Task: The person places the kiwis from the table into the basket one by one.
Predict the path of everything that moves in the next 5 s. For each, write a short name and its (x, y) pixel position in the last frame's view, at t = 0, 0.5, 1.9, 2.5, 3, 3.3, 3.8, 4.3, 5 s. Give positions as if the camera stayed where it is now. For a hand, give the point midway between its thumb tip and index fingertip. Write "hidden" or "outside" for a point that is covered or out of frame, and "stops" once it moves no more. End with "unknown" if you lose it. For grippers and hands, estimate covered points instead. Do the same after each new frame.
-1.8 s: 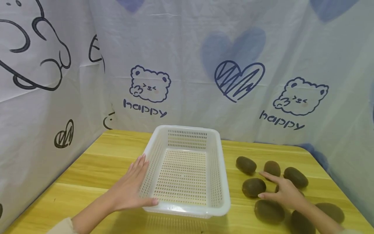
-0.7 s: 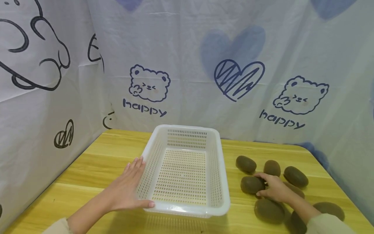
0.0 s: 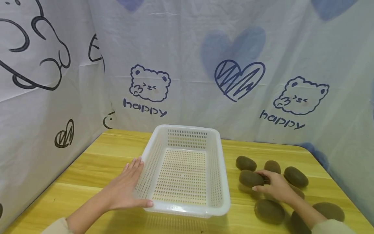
brown kiwi: (251, 179) (249, 172) (206, 164) (185, 178) (181, 195) (181, 198) stops
right hand: (248, 177) (246, 170) (207, 164) (186, 176) (184, 192) (185, 194) (188, 180) (205, 171) (233, 176)

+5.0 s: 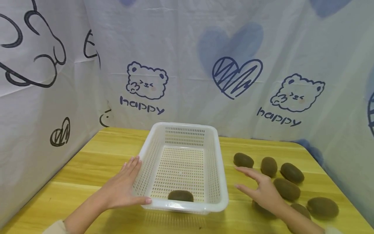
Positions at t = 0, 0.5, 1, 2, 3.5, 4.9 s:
brown kiwi: (263, 209) (263, 209) (263, 209) (264, 203) (230, 163) (184, 180)
right hand: (231, 173) (252, 187) (260, 195) (258, 196) (227, 160) (184, 176)

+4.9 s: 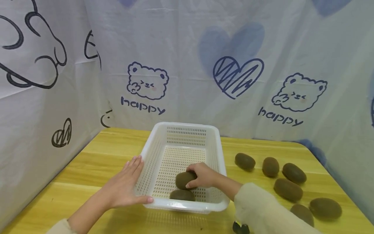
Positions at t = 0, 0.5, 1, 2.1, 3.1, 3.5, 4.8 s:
right hand: (186, 176) (188, 179) (187, 171) (223, 154) (242, 154) (243, 155) (242, 160)

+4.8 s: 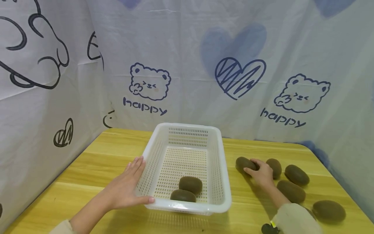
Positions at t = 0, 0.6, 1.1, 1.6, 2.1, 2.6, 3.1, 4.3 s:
brown kiwi: (247, 165) (245, 160) (240, 154) (231, 151) (212, 158) (196, 163) (195, 167) (198, 172)
right hand: (244, 161) (244, 156) (239, 150) (231, 149) (212, 154) (196, 159) (194, 164) (199, 155)

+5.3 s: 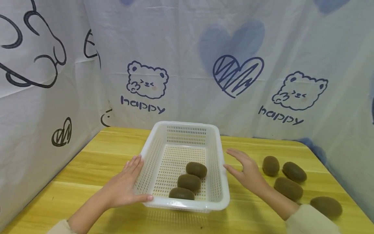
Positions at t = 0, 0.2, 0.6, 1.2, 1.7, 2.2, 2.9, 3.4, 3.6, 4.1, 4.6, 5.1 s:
brown kiwi: (289, 189) (289, 189) (289, 189) (289, 189) (289, 189) (289, 189) (287, 187) (284, 186) (282, 184) (275, 176) (265, 170) (253, 163)
right hand: (223, 156) (229, 158) (241, 162) (259, 168) (272, 175) (279, 179) (281, 180) (278, 180) (275, 177) (267, 171) (259, 166) (249, 159)

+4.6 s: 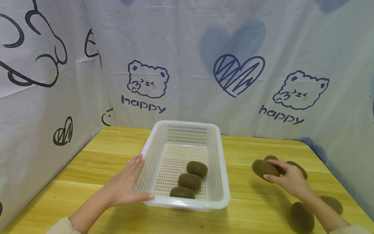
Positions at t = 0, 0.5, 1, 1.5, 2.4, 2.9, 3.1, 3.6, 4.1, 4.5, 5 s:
brown kiwi: (266, 170) (254, 163) (234, 161) (213, 162) (174, 172) (162, 184) (160, 185) (163, 184) (168, 159) stops
right hand: (260, 165) (249, 158) (232, 156) (212, 159) (173, 169) (163, 181) (161, 182) (162, 176) (173, 167) (189, 159) (215, 157)

